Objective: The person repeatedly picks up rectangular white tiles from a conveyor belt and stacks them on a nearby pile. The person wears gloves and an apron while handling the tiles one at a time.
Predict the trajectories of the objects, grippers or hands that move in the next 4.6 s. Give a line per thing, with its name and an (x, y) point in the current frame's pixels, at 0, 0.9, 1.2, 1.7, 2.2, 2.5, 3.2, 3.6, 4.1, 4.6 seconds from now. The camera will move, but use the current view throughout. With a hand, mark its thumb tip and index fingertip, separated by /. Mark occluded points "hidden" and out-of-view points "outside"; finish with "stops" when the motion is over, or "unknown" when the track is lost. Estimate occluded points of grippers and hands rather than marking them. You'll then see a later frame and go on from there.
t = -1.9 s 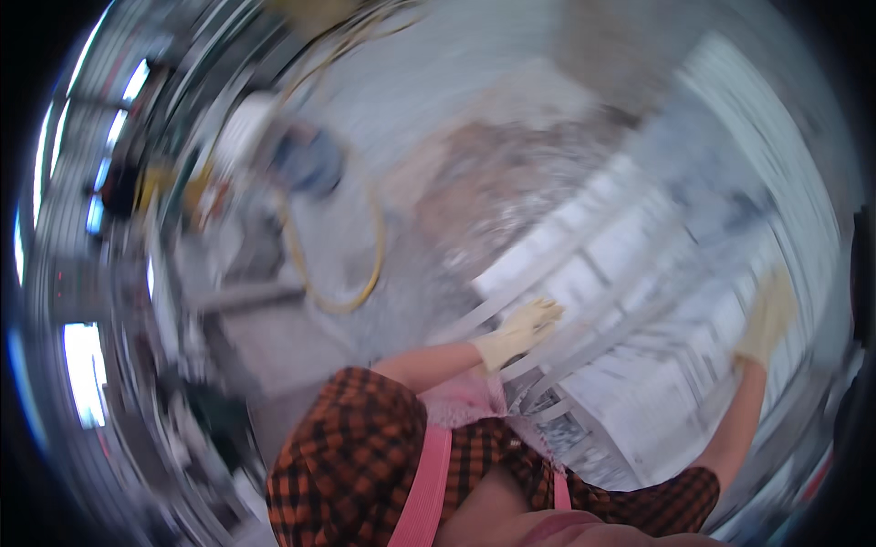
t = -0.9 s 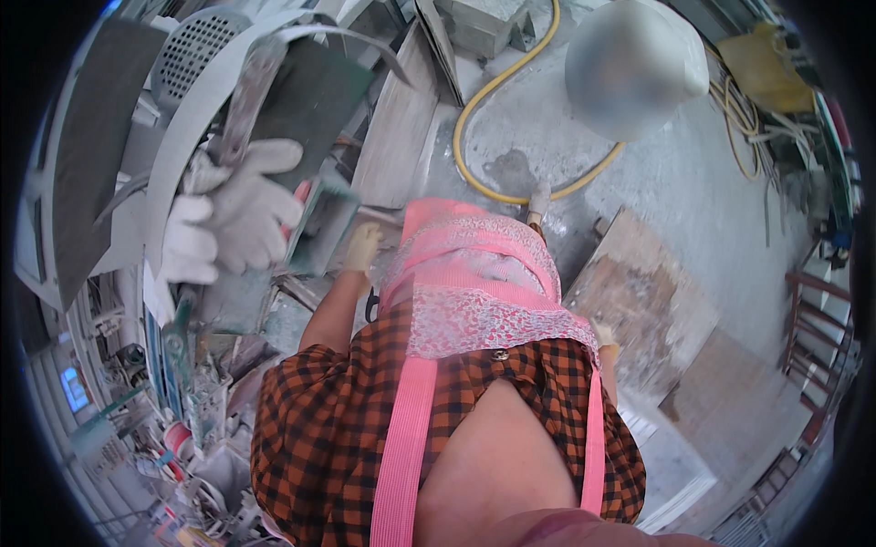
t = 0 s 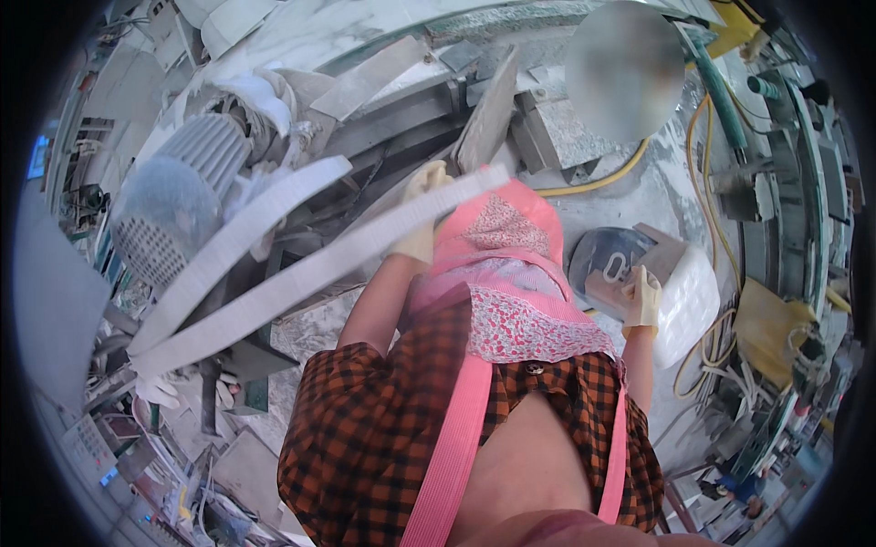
left hand: (433, 171)/(440, 170) (385, 60)/(363, 53) (405, 32)/(375, 22) (404, 37)/(373, 39) (394, 37)/(370, 35) (387, 32)/(368, 21) (456, 257)/(448, 251) (466, 231)/(460, 227) (423, 54)/(419, 45) (466, 6)/outside
right hand: (643, 261)/(632, 266) outside outside outside outside outside outside outside outside outside

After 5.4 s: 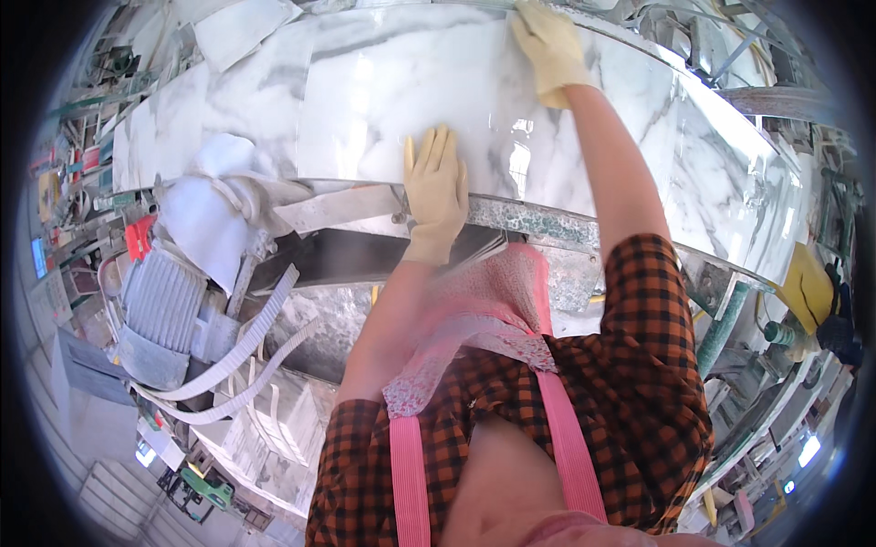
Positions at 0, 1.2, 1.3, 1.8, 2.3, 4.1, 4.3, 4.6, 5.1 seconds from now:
left hand: (461, 163)/(451, 135) (453, 197)/(441, 167) (449, 203)/(442, 173) (443, 202)/(438, 177) (446, 187)/(444, 164) (470, 157)/(459, 131) (468, 156)/(458, 128) (469, 156)/(459, 127) (457, 167)/(451, 137)
right hand: (515, 24)/(517, 14) (652, 143)/(659, 120) (651, 145)/(660, 126) (644, 139)/(655, 119) (639, 130)/(646, 105) unknown

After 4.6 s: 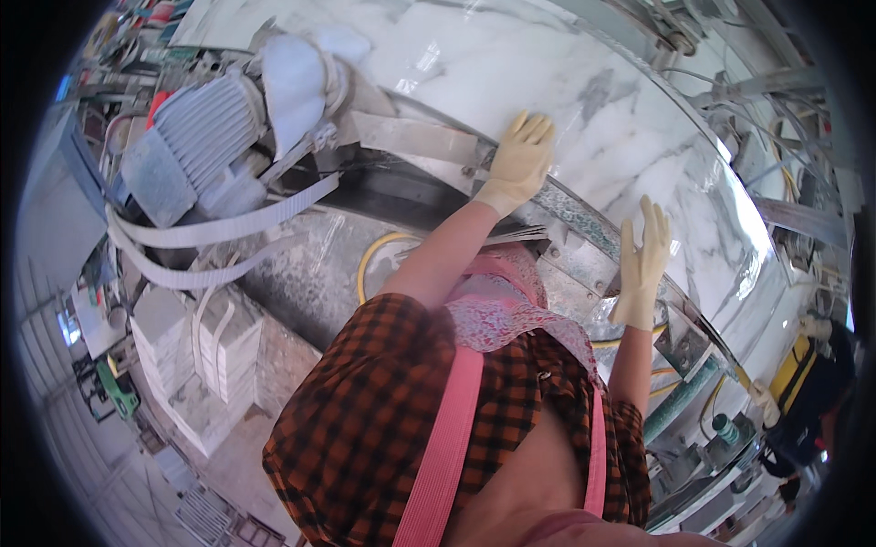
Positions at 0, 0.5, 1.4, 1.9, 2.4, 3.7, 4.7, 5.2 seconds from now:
left hand: (550, 151)/(552, 126) (537, 155)/(543, 131) (324, 367)/(330, 366) (349, 387)/(358, 385) (239, 338)/(242, 339) (144, 156)/(147, 159) (186, 21)/(192, 19) (182, 19)/(189, 21)
right hand: (631, 219)/(648, 195) (594, 230)/(609, 210) (313, 261)/(307, 245) (228, 296)/(222, 290) (158, 273)/(156, 267) (235, 116)/(241, 119) (192, 208)/(196, 210) (166, 154)/(173, 158)

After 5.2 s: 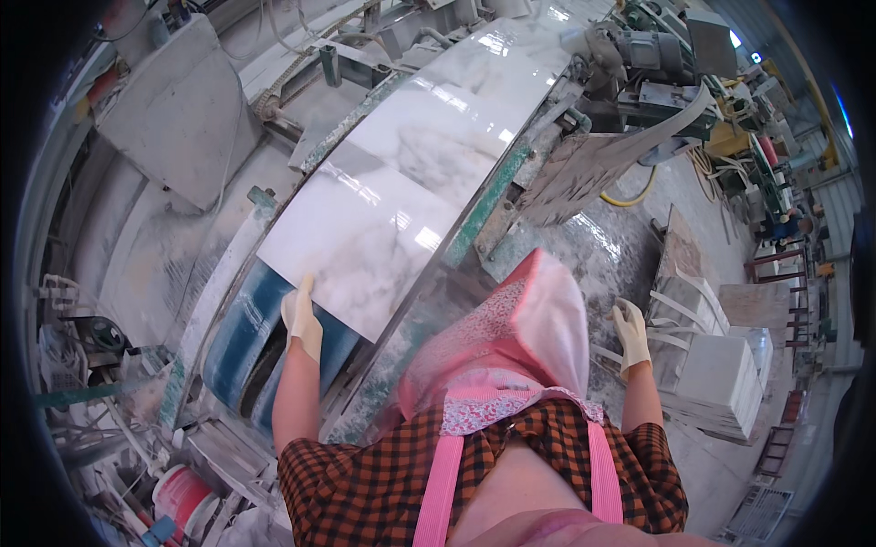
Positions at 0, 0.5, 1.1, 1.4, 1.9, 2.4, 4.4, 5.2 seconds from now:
white marble tile: (356, 239) (345, 251) (376, 299) (502, 263) (700, 282) (705, 304) (764, 314) (760, 321)
left hand: (309, 275)/(316, 279) (287, 275)/(293, 281) (299, 347)/(315, 330) (353, 298)/(368, 278) (659, 281)/(649, 286) (648, 289)/(647, 286) (748, 312)/(743, 313) (732, 308)/(730, 305)
right hand: (615, 306)/(617, 300) (575, 222)/(555, 234) (412, 292)/(393, 267) (526, 276)/(511, 248) (661, 300)/(659, 294) (677, 307)/(674, 297) (744, 350)/(750, 352) (745, 349)/(748, 353)

